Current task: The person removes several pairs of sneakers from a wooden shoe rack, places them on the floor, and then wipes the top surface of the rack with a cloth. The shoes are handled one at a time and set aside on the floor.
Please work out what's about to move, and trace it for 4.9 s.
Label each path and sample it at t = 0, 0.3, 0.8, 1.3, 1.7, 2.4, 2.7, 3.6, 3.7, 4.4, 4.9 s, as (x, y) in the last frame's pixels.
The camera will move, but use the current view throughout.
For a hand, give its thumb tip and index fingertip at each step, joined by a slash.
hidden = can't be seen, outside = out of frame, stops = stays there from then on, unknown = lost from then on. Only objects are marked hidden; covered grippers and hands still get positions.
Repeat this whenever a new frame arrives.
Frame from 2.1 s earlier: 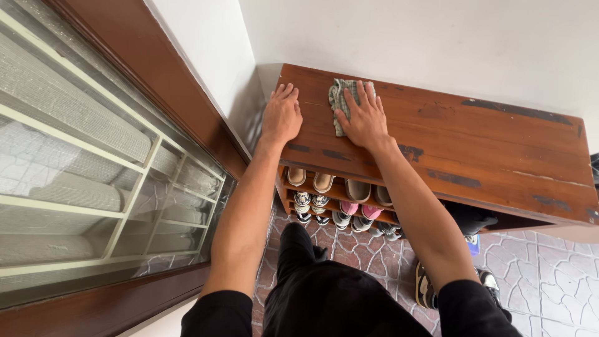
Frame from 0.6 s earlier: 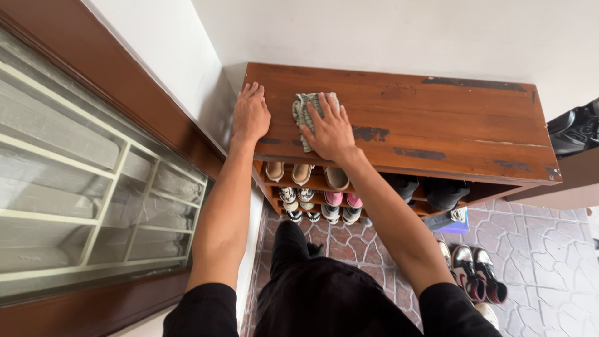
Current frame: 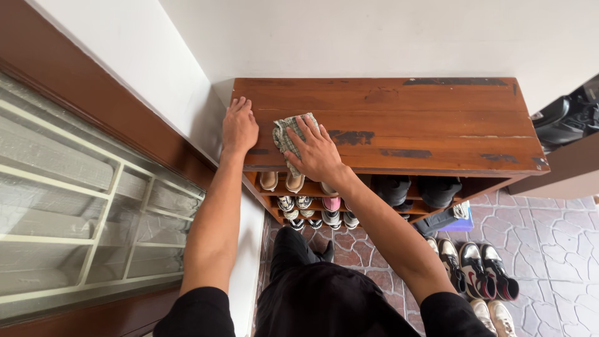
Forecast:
green checked cloth: (294, 139) (301, 145) (322, 126) (303, 129) (330, 123) (309, 108) (314, 124) (316, 101) (310, 103) (324, 124) (314, 98)
left hand: (249, 111)/(248, 100) (280, 120)/(277, 108) (352, 140)/(328, 110) (332, 145)/(311, 115) (358, 138)/(339, 107) (338, 121)/(317, 93) (343, 140)/(322, 111) (342, 114)/(324, 87) (336, 116)/(317, 90) (352, 141)/(334, 110) (340, 112)/(323, 84)
right hand: (286, 151)/(289, 127) (310, 126)/(308, 111) (361, 122)/(370, 103) (362, 122)/(372, 103) (362, 122)/(372, 104) (369, 119)/(372, 103) (370, 120)/(372, 104) (369, 120)/(372, 105) stops

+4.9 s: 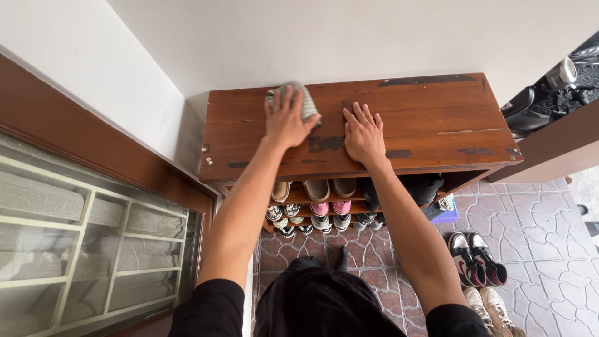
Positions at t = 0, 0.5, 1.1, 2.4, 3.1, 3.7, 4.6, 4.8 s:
green checked cloth: (291, 105) (273, 124) (288, 104) (272, 107) (296, 99) (306, 104) (310, 118) (310, 118)
left hand: (319, 116)/(298, 90) (300, 131)/(274, 110) (318, 113)/(293, 89) (310, 99)/(276, 87) (334, 93)/(301, 81) (348, 96)/(313, 86) (322, 103)/(300, 88) (271, 135)/(248, 125)

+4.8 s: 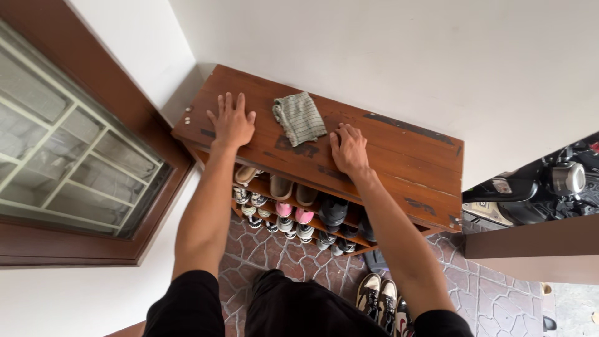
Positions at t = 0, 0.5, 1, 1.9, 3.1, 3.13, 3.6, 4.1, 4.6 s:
green checked cloth: (299, 118) (291, 112) (290, 133) (273, 135) (291, 147) (294, 146) (285, 125) (303, 143) (283, 128)
left hand: (255, 111)/(241, 93) (242, 118)/(231, 100) (247, 115)/(237, 93) (239, 114)/(230, 91) (238, 114)/(231, 91) (238, 113)/(231, 91) (238, 111)/(230, 89) stops
right hand: (332, 135)/(337, 129) (273, 124)/(296, 104) (273, 147)/(288, 128) (254, 154)/(267, 133) (270, 161)/(286, 142) (272, 158)/(289, 140) (263, 140)/(280, 122) (282, 159)/(299, 139) (261, 143)/(278, 123)

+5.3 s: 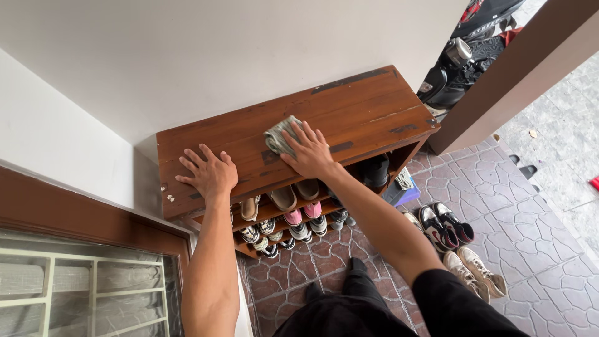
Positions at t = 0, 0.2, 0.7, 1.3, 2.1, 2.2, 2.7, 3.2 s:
green checked cloth: (285, 137) (274, 138) (274, 157) (262, 142) (270, 154) (260, 149) (267, 171) (263, 149)
right hand: (283, 156)/(284, 132) (272, 154)/(270, 133) (280, 176)/(272, 155) (261, 159)/(259, 138) (272, 171)/(268, 147) (261, 168)/(258, 145) (272, 191)/(266, 166) (259, 167)/(261, 144)

